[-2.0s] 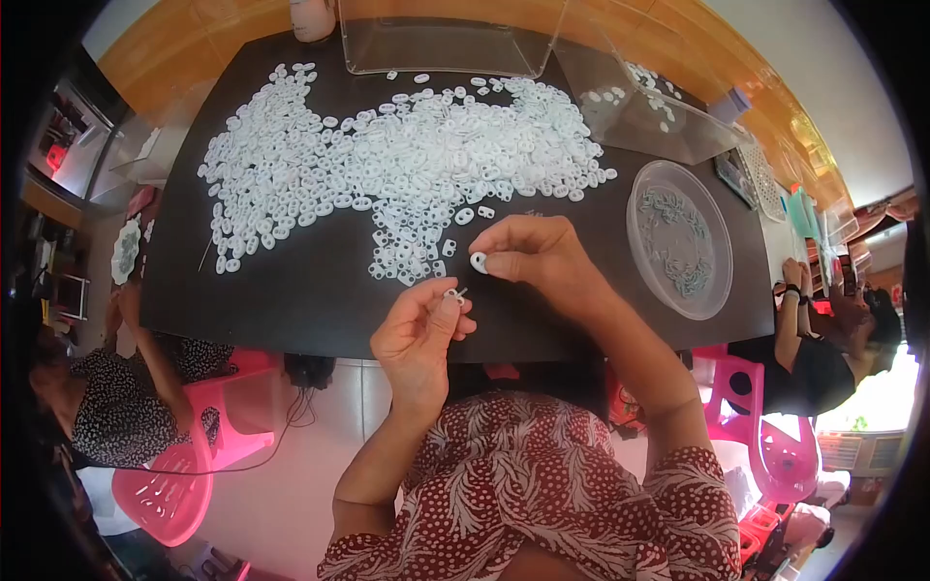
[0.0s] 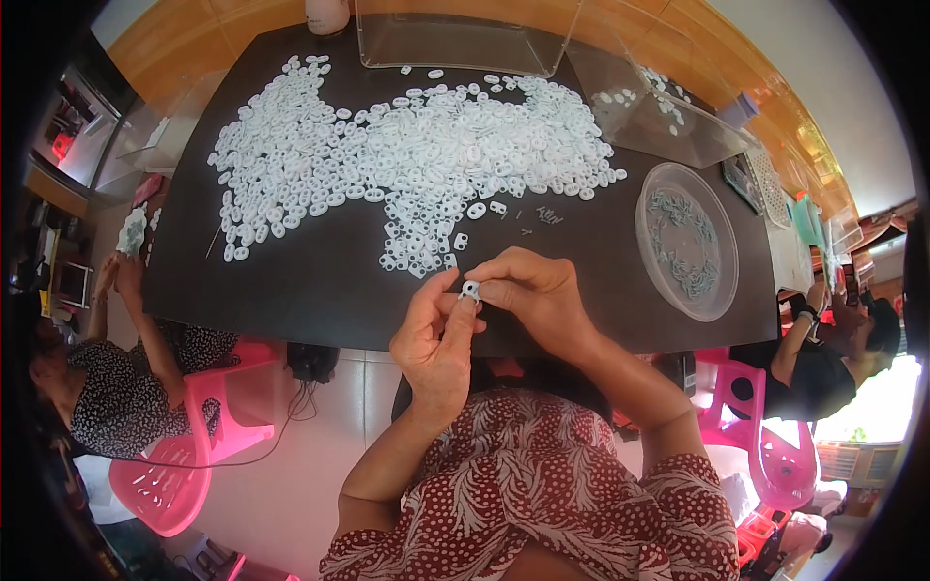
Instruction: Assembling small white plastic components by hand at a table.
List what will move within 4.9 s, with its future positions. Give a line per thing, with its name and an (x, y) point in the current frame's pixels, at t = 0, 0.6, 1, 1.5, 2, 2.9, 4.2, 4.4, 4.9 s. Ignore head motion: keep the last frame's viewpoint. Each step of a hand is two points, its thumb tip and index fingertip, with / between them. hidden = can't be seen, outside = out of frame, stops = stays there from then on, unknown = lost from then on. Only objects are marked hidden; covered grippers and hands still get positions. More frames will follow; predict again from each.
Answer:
white oval plastic shell: (471, 289) (469, 288) (470, 293) (473, 295) (470, 298) (477, 307) (471, 322) (470, 320) (508, 286)
white plastic insert: (468, 298) (471, 298) (471, 303) (477, 304) (473, 310) (476, 317) (470, 330) (470, 328) hidden
left hand: (467, 300)/(459, 276) (457, 291)/(457, 270) (457, 297)/(459, 276) (465, 301)/(464, 280) (459, 302)/(459, 284) (460, 312)/(464, 296) (456, 329)/(463, 312) (455, 324)/(463, 314) (459, 281)/(467, 267)
right hand: (486, 288)/(476, 278) (475, 309)/(474, 281) (475, 309)/(477, 284) (480, 315)/(479, 284) (476, 321)/(476, 287) (479, 325)/(483, 292) (469, 329)/(481, 303) (466, 329)/(479, 306) (511, 289)/(520, 280)

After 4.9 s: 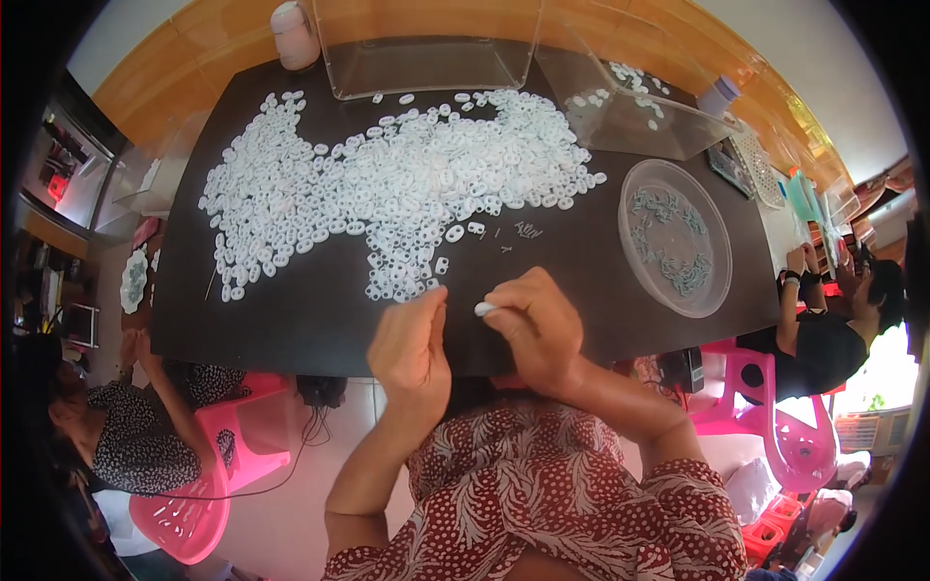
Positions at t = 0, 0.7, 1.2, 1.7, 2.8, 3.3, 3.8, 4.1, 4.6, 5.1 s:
white plastic insert: (442, 266) hidden hidden (444, 304) (452, 316) (444, 314) stops
white oval plastic shell: (455, 232) (455, 232) (455, 232) (455, 232) (455, 232) (455, 232) (455, 232) (455, 232) (448, 236) (461, 263)
left hand: (438, 308)/(444, 293) (450, 273)/(453, 270) (450, 300)/(454, 295) (443, 302)/(440, 302) (455, 317)/(455, 313) (445, 319)/(445, 308) (451, 321)/(449, 312) (448, 318)/(445, 304) stops
right hand: (489, 311)/(495, 301) (650, 60)/(653, 56) (500, 230)/(498, 223) (489, 236)/(495, 237) (466, 316)/(467, 307) (462, 312)/(460, 301) (460, 312)/(464, 311) (479, 278)/(479, 274) (465, 238)/(460, 233) (474, 259)/(464, 253)

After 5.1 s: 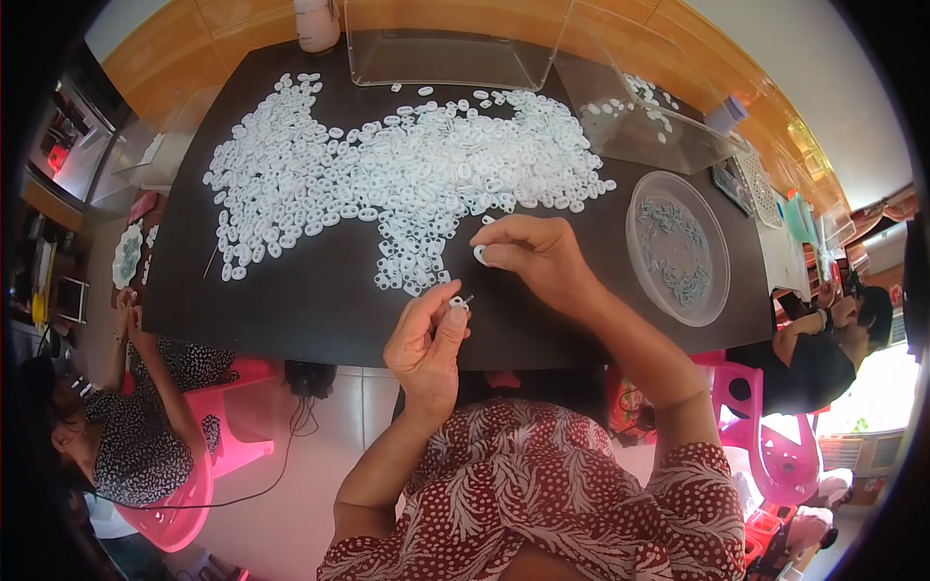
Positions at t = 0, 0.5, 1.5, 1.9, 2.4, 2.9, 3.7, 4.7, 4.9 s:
white plastic insert: (458, 304) (459, 306) (460, 308) (461, 311) (470, 310) (472, 315) (472, 322) (465, 338) (463, 341)
white oval plastic shell: (480, 254) (483, 285) (464, 300) (467, 303) (470, 302) (470, 305) (472, 313) (468, 327) (466, 330)
left hand: (460, 309)/(457, 289) (461, 310)/(458, 290) (463, 314)/(453, 289) (461, 314)/(455, 288) (460, 310)/(458, 286) (455, 307)/(456, 289) (463, 322)/(461, 296) (449, 335)/(452, 314) (449, 338)/(452, 316)
right hand: (492, 251)/(482, 245) (489, 281)/(477, 276) (477, 300)/(471, 292) (482, 301)/(473, 295) (483, 307)/(477, 294) (476, 320)/(474, 291) (475, 327)/(479, 298) (462, 342)/(474, 310) (461, 345)/(474, 312)

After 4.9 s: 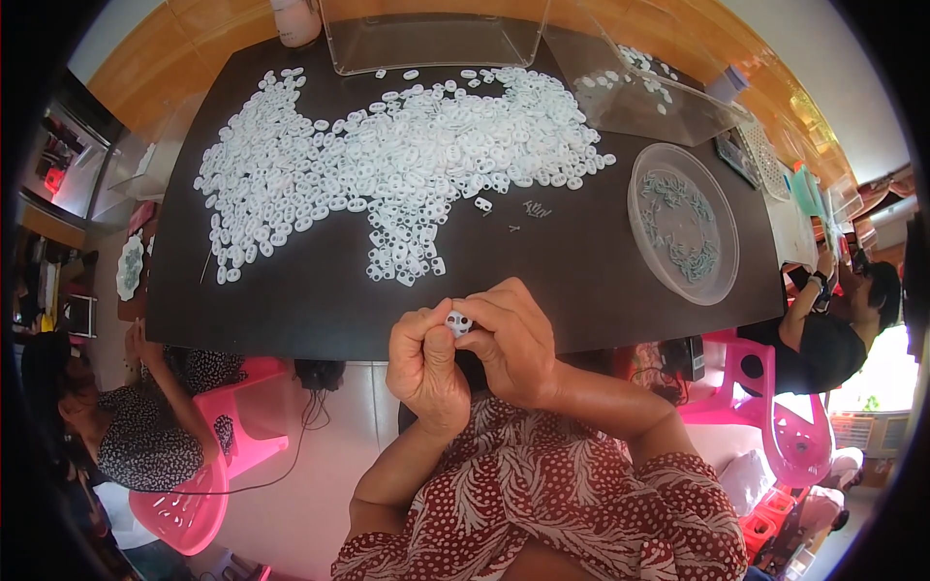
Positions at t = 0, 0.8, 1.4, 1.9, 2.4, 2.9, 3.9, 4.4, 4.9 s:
white oval plastic shell: (458, 321) (460, 326) (471, 308) (650, 44) hidden hidden hidden hidden hidden
white plastic insert: (482, 205) (482, 205) (482, 205) (482, 205) (482, 205) (477, 226) (466, 274) (458, 281) (472, 274)
small metal spring: hidden hidden hidden hidden hidden hidden (490, 212) (494, 239) (497, 268)
left hand: (443, 329)/(445, 306) (449, 337)/(450, 315) (452, 316)/(453, 296) (437, 284)/(440, 272) (462, 232)/(471, 225) (463, 211)/(469, 208) (452, 269)/(460, 265) (453, 277)/(456, 269) (471, 274)/(474, 263)
right hand: (456, 335)/(466, 301) (460, 331)/(466, 306) (476, 310)/(478, 296) (660, 47)/(663, 43) (639, 54)/(640, 40) (582, 196)/(581, 188) (502, 268)/(500, 257) (490, 212)/(490, 213) (507, 269)/(510, 262)

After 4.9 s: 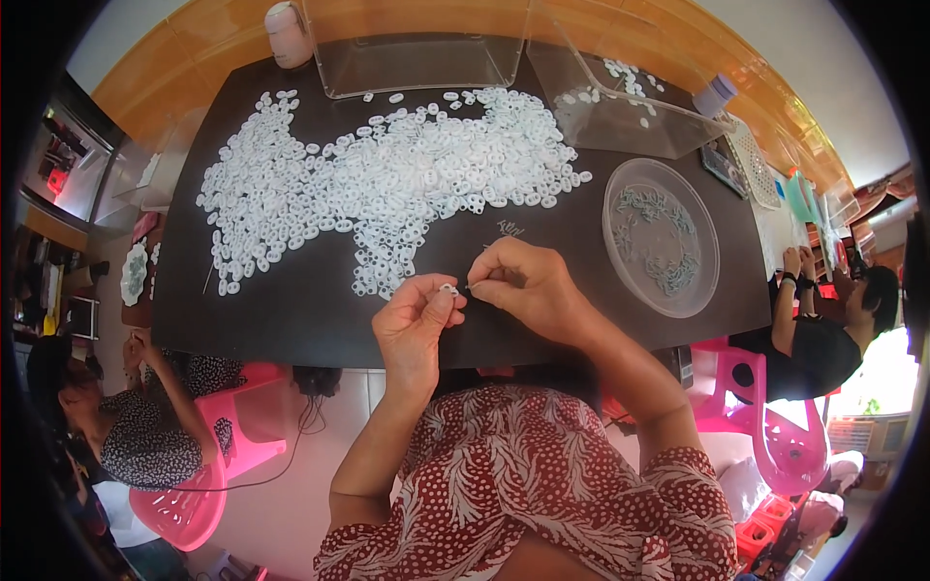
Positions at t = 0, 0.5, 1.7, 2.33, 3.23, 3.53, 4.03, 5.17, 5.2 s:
white oval plastic shell: hidden hidden hidden hidden (458, 269) (457, 275) (454, 277) (454, 288) (454, 288)
right hand: (479, 286)/(482, 279) (472, 295)/(475, 285) (465, 281)/(465, 278) (467, 208)/(463, 210) (467, 265)/(457, 257) (466, 272)/(457, 264) (464, 276)/(455, 265) (471, 289)/(459, 280) (471, 289)/(459, 280)

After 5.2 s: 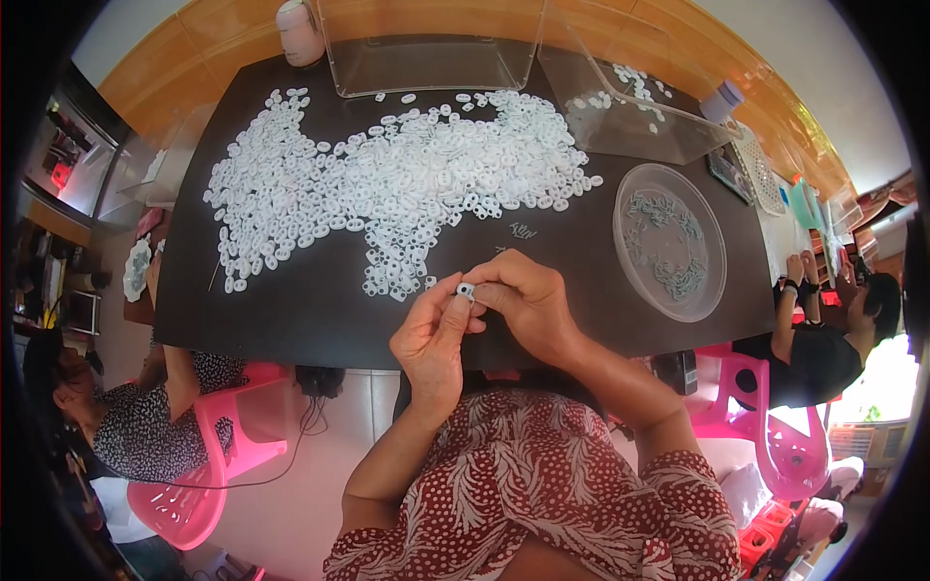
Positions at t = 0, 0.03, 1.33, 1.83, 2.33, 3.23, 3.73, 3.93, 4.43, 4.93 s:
white plastic insert: (465, 298) (465, 298) (466, 305) (465, 307) (462, 312) (461, 321) hidden hidden hidden hidden
white oval plastic shell: (465, 289) (465, 289) (466, 297) (462, 297) (460, 304) (461, 312) (468, 302) (486, 260) hidden hidden
left hand: (463, 298)/(461, 273) (462, 298)/(459, 273) (457, 302)/(455, 279) (451, 305)/(447, 281) (447, 311)/(448, 291) (447, 322)/(451, 303) (454, 308)/(455, 285) (451, 290)/(450, 264) (453, 235)/(454, 226) (450, 235)/(452, 228)
right hand: (482, 291)/(470, 281) (482, 291)/(470, 281) (471, 311)/(473, 283) (466, 314)/(470, 282) (464, 314)/(468, 287) (462, 316)/(466, 296) (472, 306)/(472, 292) (500, 260)/(501, 255) (633, 36)/(634, 31) (568, 155)/(563, 147)

